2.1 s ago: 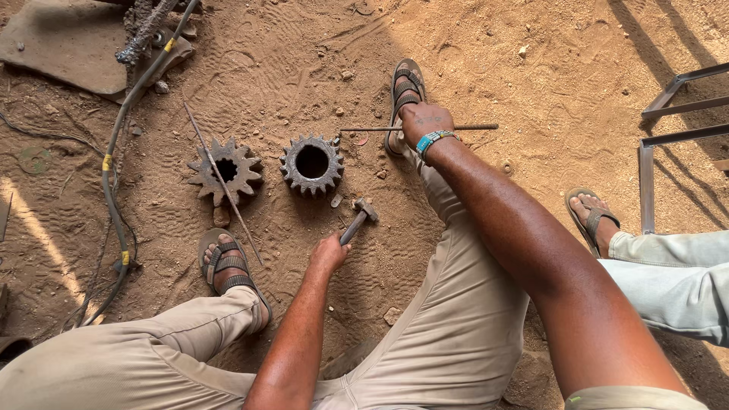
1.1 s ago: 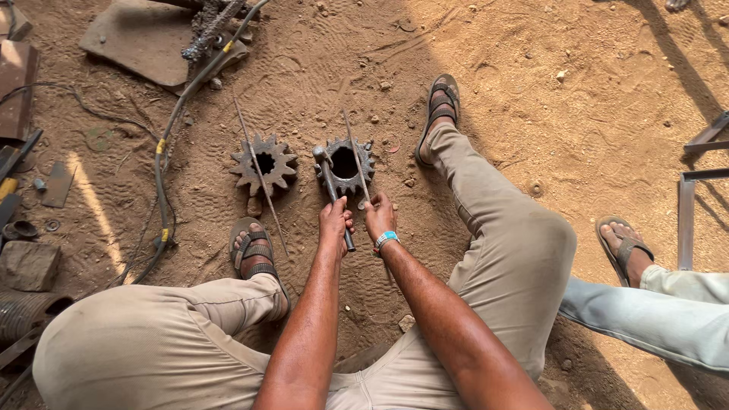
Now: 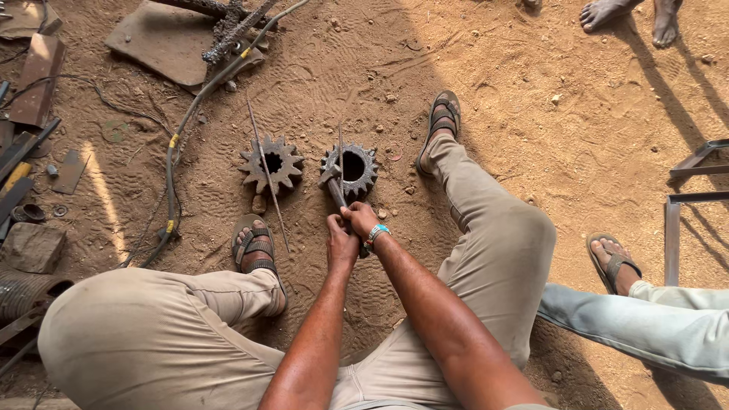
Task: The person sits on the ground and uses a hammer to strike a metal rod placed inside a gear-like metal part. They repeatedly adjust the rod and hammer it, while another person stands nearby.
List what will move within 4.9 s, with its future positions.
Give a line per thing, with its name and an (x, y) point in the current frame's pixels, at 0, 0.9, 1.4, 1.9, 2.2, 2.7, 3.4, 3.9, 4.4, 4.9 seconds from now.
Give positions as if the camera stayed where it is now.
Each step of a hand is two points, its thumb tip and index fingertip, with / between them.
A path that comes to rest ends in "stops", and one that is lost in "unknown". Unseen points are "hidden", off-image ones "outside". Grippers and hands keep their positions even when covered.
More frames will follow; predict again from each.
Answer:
small metal hammer: (336, 194) (391, 170) (380, 172) (383, 180) (381, 178) (373, 148) (388, 117) (385, 167) (370, 139) (385, 137)
thin metal rod: (343, 199) (354, 189) (357, 207) (350, 190) (350, 188) (346, 181) (343, 189) (341, 191) (340, 193) (342, 199)
left hand: (356, 223)/(339, 218) (355, 189)/(363, 189) (360, 205)/(366, 212) (349, 222)/(354, 230) (345, 219)/(349, 227) (340, 217)/(345, 222) (335, 227)/(334, 232) (336, 231)/(339, 235) (333, 232)/(339, 246) (334, 239)/(334, 249)
right hand: (338, 205)/(341, 213) (396, 163)/(389, 172) (376, 171)/(379, 180) (379, 193)/(376, 202) (378, 195)/(377, 201) (372, 175)/(378, 170) (379, 152)/(383, 157) (385, 183)/(384, 194) (372, 168)/(379, 167) (386, 161)/(385, 170)

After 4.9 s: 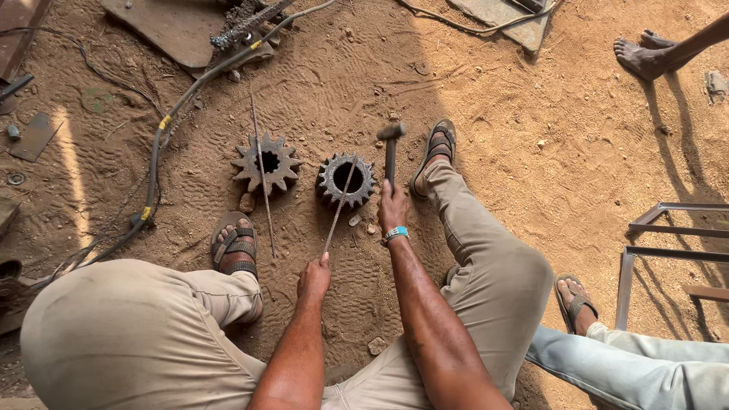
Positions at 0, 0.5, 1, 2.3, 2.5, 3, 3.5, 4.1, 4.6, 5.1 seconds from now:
small metal hammer: (391, 156) (386, 172) (421, 126) (375, 182) (374, 181) (375, 181) (396, 131) (378, 169) (371, 170) (391, 141)
right hand: (389, 180)/(385, 188) (380, 190)/(379, 201) (398, 160)/(401, 159) (369, 202)/(374, 204) (369, 203)/(373, 206) (371, 201)/(372, 211) (384, 168)/(386, 173) (377, 192)/(374, 202) (369, 194)/(375, 192) (388, 169)/(381, 180)

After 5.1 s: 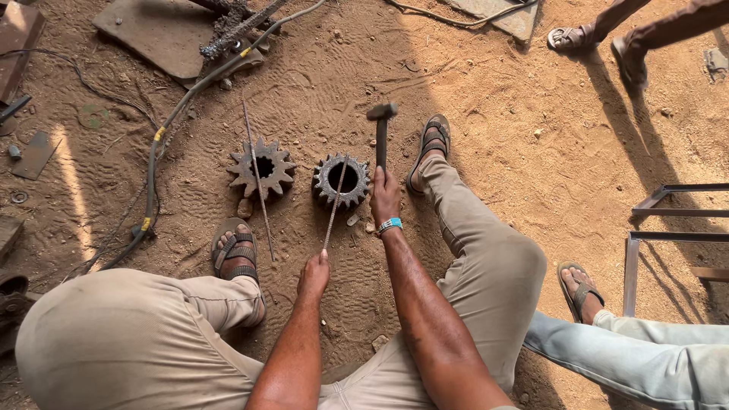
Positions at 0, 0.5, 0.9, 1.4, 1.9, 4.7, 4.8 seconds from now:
small metal hammer: (382, 139) (374, 169) (385, 126) (377, 166) (398, 119) (369, 182) (369, 181)
left hand: (324, 247)/(323, 252) (322, 247)/(324, 259) (321, 244)/(329, 272) (321, 241)/(330, 265) (318, 244)/(327, 263) unknown
right hand: (380, 167)/(374, 178) (372, 185)/(372, 197) (379, 162)/(379, 165) (374, 187)/(373, 195) (382, 159)/(382, 165) (365, 200)/(371, 205) (365, 200)/(371, 205)

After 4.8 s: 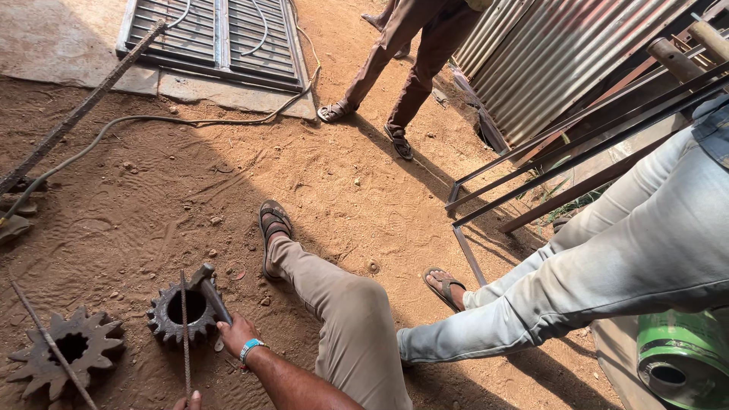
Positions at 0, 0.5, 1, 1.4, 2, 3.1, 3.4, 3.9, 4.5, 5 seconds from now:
thin metal rod: (186, 342) (188, 338) (187, 327) (181, 323) (193, 350) (196, 335) (195, 337) (197, 341) (194, 347) (185, 332)
left hand: (198, 371)/(196, 383) (201, 369)/(198, 371) (202, 363)/(199, 353) (196, 374)/(188, 368) (194, 352)/(204, 350) (190, 329)/(203, 328) (189, 331)/(202, 329) (196, 343)/(207, 343) (207, 373)/(200, 369) (200, 378)/(210, 379)

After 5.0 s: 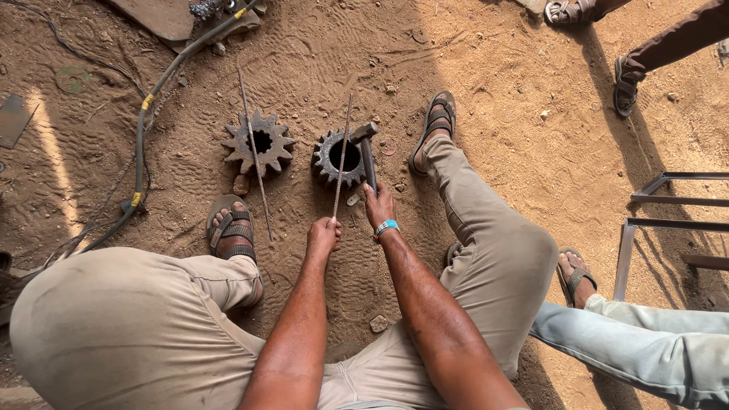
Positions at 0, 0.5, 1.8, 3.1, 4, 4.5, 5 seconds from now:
small metal hammer: (367, 158) (365, 170) (369, 137) (371, 134) (373, 141) (371, 152) (376, 167)
thin metal rod: (339, 177) (340, 165) (339, 167) (340, 157) (340, 168) stops
left hand: (336, 219)/(342, 224) (332, 214)/(338, 220) (335, 216)/(334, 217) (334, 204)/(334, 207) (328, 216)/(329, 218) (327, 212)/(326, 213) (327, 218)/(322, 214)

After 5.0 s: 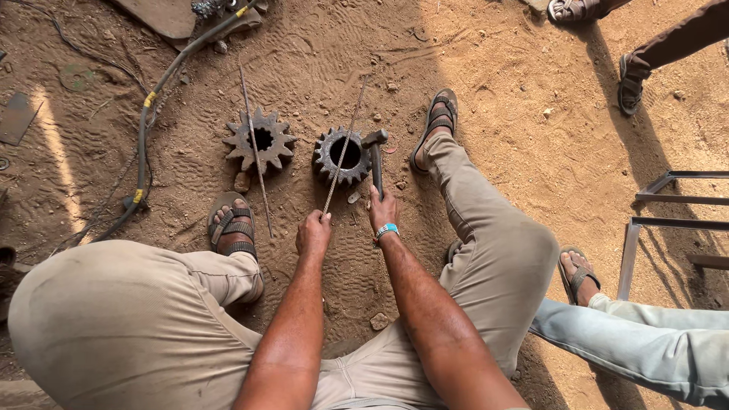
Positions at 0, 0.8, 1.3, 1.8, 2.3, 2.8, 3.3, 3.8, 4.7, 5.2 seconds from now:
small metal hammer: (376, 164) (377, 166) (378, 166) (379, 167) (379, 166) (375, 156) (369, 155) (381, 145) (370, 162) (384, 152)
thin metal rod: (341, 162) (345, 157) (351, 153) (353, 152) (346, 174) (344, 189) (341, 198) stops
left hand: (327, 215)/(322, 211) (341, 216)/(332, 219) (355, 178)/(352, 188) (359, 176)/(355, 186) (349, 228)/(346, 231) (342, 255)/(334, 263) (337, 264)/(333, 270) stops
right hand: (373, 184)/(374, 195) (373, 184)/(373, 193) (373, 183)/(373, 193) (373, 182)/(371, 194) (373, 182)/(370, 194) (372, 175)/(375, 183) (367, 180)/(377, 175) (374, 168)/(376, 175) (372, 180)/(375, 184) (382, 172)/(378, 184)

